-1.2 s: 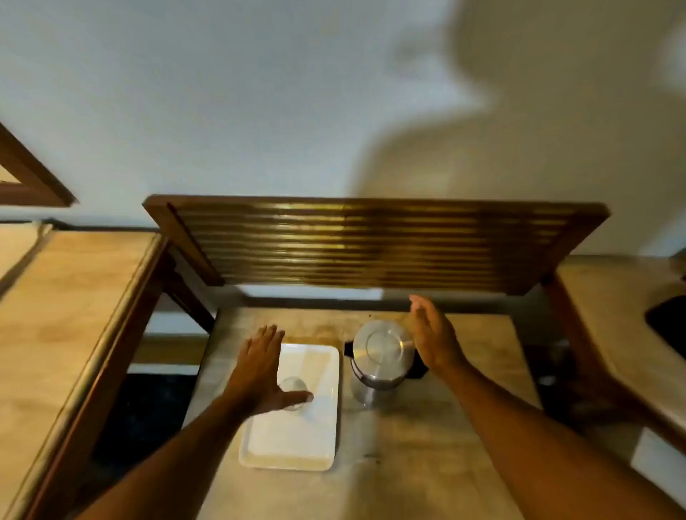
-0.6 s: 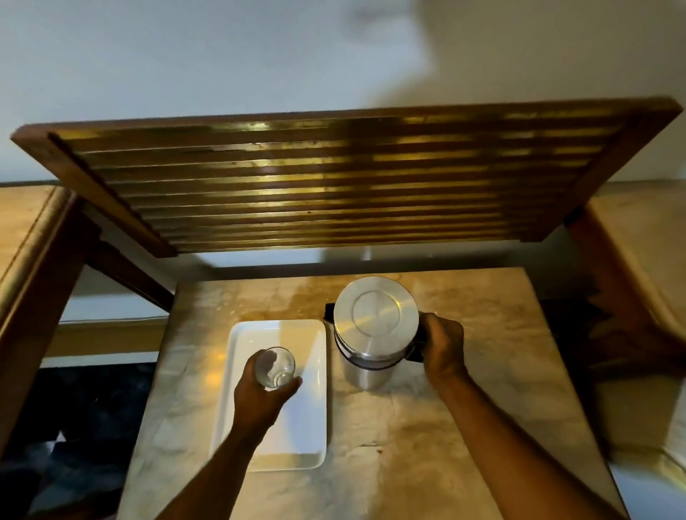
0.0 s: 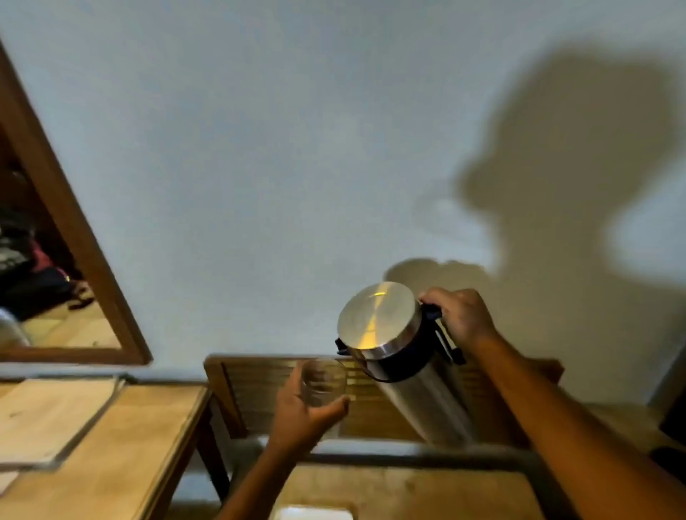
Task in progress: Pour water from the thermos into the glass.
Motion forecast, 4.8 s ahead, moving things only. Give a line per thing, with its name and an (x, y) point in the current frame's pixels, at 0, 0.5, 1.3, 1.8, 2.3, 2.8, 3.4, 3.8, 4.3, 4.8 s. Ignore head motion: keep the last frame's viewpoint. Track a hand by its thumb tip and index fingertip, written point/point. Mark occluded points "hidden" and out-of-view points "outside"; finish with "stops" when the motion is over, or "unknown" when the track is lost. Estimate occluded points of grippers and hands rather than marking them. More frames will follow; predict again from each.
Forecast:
clear drinking glass: (325, 397) (340, 295) (355, 285) (353, 284) (343, 273) (342, 285) (342, 292) (352, 290) (355, 293) (333, 280)
steel thermos with blue band: (405, 365) (503, 153) (516, 57) (492, 51) (478, 79) (462, 95) (464, 72) (472, 73) (486, 72) (489, 165)
left hand: (348, 408)/(328, 379) (375, 286)/(347, 245) (400, 271)/(369, 222) (388, 272)/(360, 239) (379, 259)/(350, 232) (376, 273)/(348, 242) (377, 281)/(347, 251) (390, 283)/(357, 247) (393, 284)/(361, 248) (367, 269)/(339, 237)
right hand: (421, 296)/(426, 319) (387, 56)/(391, 87) (350, 13)/(422, 18) outside/(404, 12) (336, 21)/(396, 35) (324, 41)/(383, 41) (315, 11)/(380, 7) (321, 21)/(387, 10) (330, 27)/(397, 20) (398, 44)/(436, 93)

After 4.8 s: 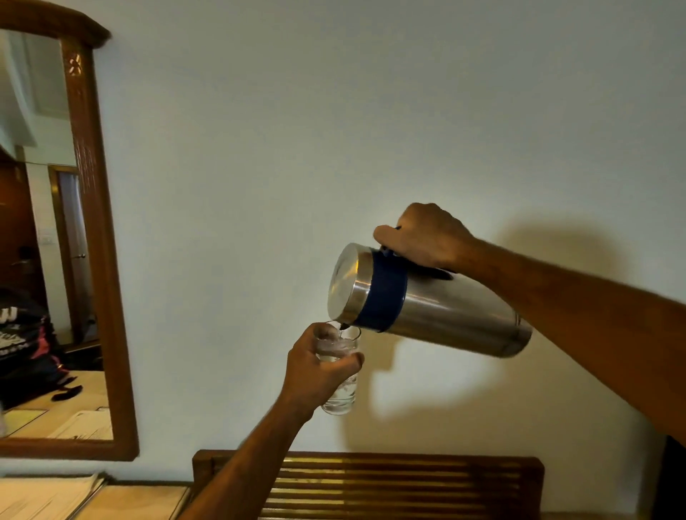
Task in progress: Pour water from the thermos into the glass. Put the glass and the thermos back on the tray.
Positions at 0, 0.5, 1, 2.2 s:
clear drinking glass: (339, 369) (332, 373) (321, 517) outside
steel thermos with blue band: (427, 303) (399, 368) (386, 516) outside
left hand: (361, 361)/(342, 338) (352, 374)/(334, 351) outside/(322, 498) outside
right hand: (379, 234)/(402, 254) (435, 309)/(433, 327) (427, 486)/(430, 511) outside

